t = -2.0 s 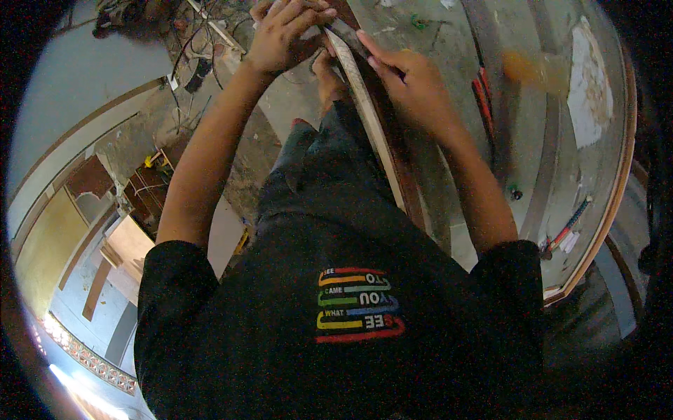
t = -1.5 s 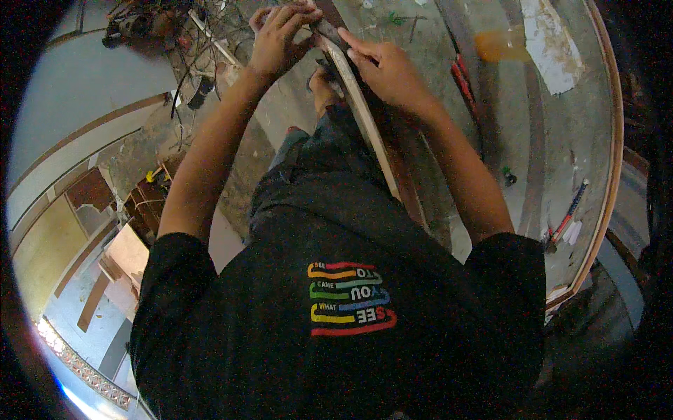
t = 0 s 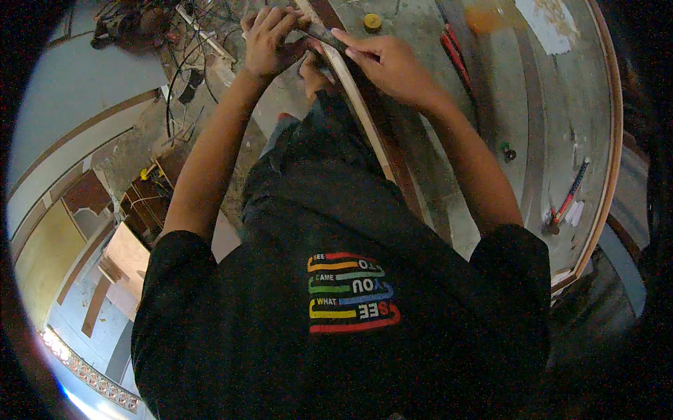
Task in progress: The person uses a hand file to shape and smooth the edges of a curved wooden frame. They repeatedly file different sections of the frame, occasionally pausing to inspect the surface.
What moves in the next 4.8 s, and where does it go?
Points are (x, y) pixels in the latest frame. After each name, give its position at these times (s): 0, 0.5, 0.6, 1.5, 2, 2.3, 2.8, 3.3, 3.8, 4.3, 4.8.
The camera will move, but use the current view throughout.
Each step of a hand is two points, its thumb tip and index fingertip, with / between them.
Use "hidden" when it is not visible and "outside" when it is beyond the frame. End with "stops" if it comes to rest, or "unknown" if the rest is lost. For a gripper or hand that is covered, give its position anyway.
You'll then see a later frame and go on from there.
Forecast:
flat metal file with red handle: (332, 40) (337, 51) (334, 54) (342, 69) (350, 86) (357, 89) (359, 101) (374, 118) (386, 126) (374, 139) (383, 164)
left hand: (307, 39)/(309, 18) (313, 48)/(319, 28) (309, 46)/(312, 28) (326, 69)/(325, 46) (328, 77)/(328, 59) (334, 86)/(335, 66) (335, 92)/(335, 74) (345, 106)/(354, 92) (353, 121)/(367, 107) (349, 127)/(358, 116) (358, 151)/(367, 144)
right hand: (351, 53)/(336, 33) (363, 69)/(348, 46) (354, 69)/(339, 47) (366, 87)/(351, 64) (371, 103)/(357, 81) (377, 104)/(362, 82) (377, 121)/(366, 99) (394, 144)/(382, 118) (408, 149)/(395, 127) (393, 160)/(383, 139) (405, 187)/(392, 162)

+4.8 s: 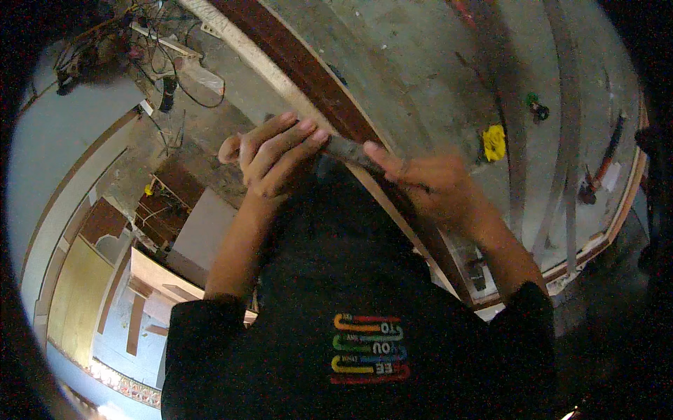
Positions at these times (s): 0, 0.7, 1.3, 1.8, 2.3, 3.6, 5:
flat metal file with red handle: (354, 153) (354, 146) (352, 157) (379, 179) (381, 186) (408, 197) (415, 218)
left hand: (316, 141)/(323, 130) (315, 141)/(316, 128) (318, 144)/(324, 139) (334, 159)/(342, 156) (354, 173)/(363, 168) (376, 188)/(389, 181) (389, 210)/(397, 205)
right hand: (394, 179)/(366, 149) (398, 176)/(372, 148) (393, 187)/(373, 160) (407, 201)/(391, 179) (412, 212)/(397, 189) (428, 219)/(418, 199) (431, 237)/(422, 221)

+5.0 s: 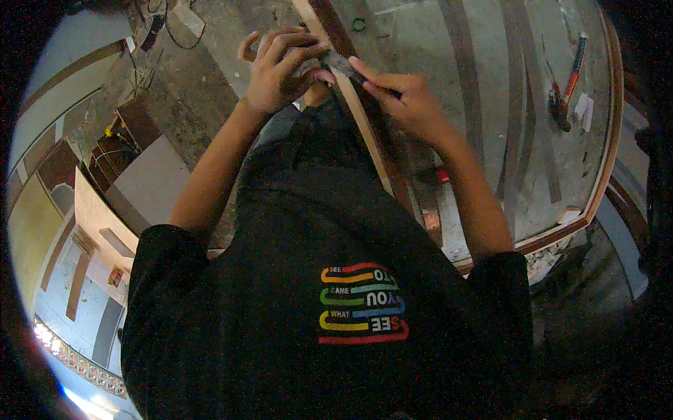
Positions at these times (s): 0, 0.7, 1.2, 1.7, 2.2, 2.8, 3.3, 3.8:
flat metal file with red handle: (344, 66) (346, 81) (343, 85) (345, 100) (365, 108) (372, 118) (361, 122) (362, 116)
left hand: (319, 71)/(323, 46) (327, 84)/(326, 61) (322, 83)/(325, 65) (329, 95)/(331, 76) (336, 102)/(345, 90) (348, 116)/(360, 98) (338, 108)/(344, 96) (342, 110)/(344, 91)
right hand: (363, 87)/(350, 60) (369, 103)/(353, 75) (370, 110)/(354, 82) (372, 119)/(360, 93) (387, 134)/(373, 109) (395, 142)/(382, 118) (381, 147)/(370, 121) (378, 137)/(368, 112)

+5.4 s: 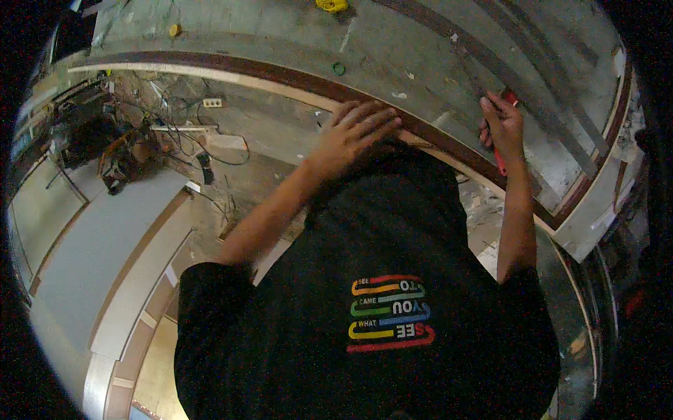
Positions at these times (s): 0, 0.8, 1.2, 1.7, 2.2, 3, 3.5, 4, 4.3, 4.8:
flat metal file with red handle: (478, 86) (467, 124) (447, 134) (434, 135) (422, 141) (436, 151) (457, 153) (444, 156) (464, 158) (458, 163)
left hand: (379, 146)/(400, 122) (403, 146)/(407, 131) (415, 153)/(423, 124) (410, 140)/(417, 123) (404, 139)/(404, 124) (414, 153)/(423, 139) (429, 168)/(447, 148) (421, 161)/(436, 144) (434, 168)/(454, 151) (432, 170)/(450, 155)
right hand: (481, 100)/(483, 91) (476, 133)/(465, 112) (470, 142)/(451, 125) (458, 144)/(442, 130) (448, 151)/(428, 136) (456, 158)/(438, 145) (474, 158)/(455, 144) (460, 164)/(443, 147) (480, 163)/(463, 150) (476, 169)/(459, 157)

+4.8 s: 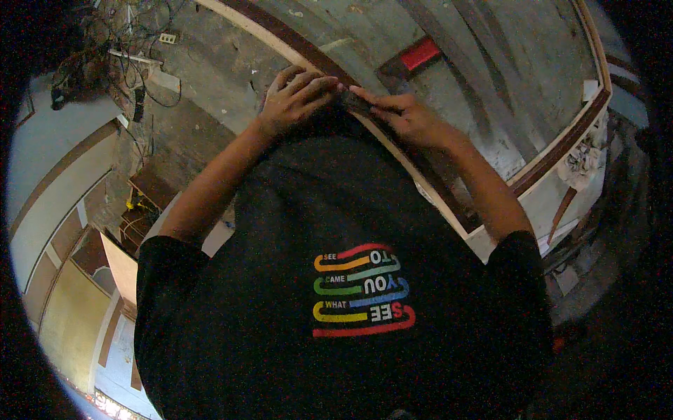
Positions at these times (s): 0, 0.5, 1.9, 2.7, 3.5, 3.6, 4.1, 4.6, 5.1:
flat metal file with red handle: (351, 100) (360, 108) (474, 162) (484, 179) (457, 146) (435, 151) (407, 98) (382, 104) (368, 118)
left hand: (321, 104)/(344, 88) (323, 104)/(349, 89) (346, 112)/(367, 98) (350, 123)/(370, 106) (350, 119)/(362, 104) (354, 122)/(356, 97) (360, 122)/(348, 91) (349, 110)/(359, 91) (340, 113)/(343, 104)
right hand: (374, 113)/(353, 89) (376, 125)/(359, 100) (444, 168)/(461, 168) (454, 173)/(462, 177) (449, 172)/(439, 173) (439, 170)/(433, 174) (417, 113)/(421, 119) (399, 112)/(402, 108) (387, 123)/(393, 123)

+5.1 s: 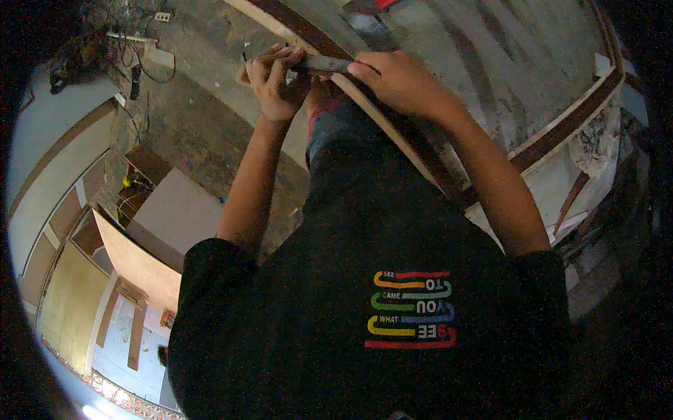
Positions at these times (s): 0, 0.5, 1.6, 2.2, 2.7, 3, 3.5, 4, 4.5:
flat metal file with red handle: (330, 65) (351, 62) (359, 89) (381, 99) (374, 107) (393, 110) (390, 127) (413, 130) (419, 139)
left hand: (302, 64)/(301, 52) (320, 73)/(322, 51) (337, 93)/(338, 76) (352, 106)/(359, 88) (355, 104)/(359, 93) (366, 119)/(375, 101) (367, 121)/(378, 108) (382, 140)/(399, 119) (391, 144)/(407, 130)
right hand: (348, 66)/(360, 71) (366, 66)/(373, 64) (375, 94)/(380, 97) (395, 103)/(397, 102) (387, 113)/(392, 115) (408, 117)/(407, 112) (407, 133)/(408, 134) (426, 134)/(429, 129) (431, 145)/(432, 139)

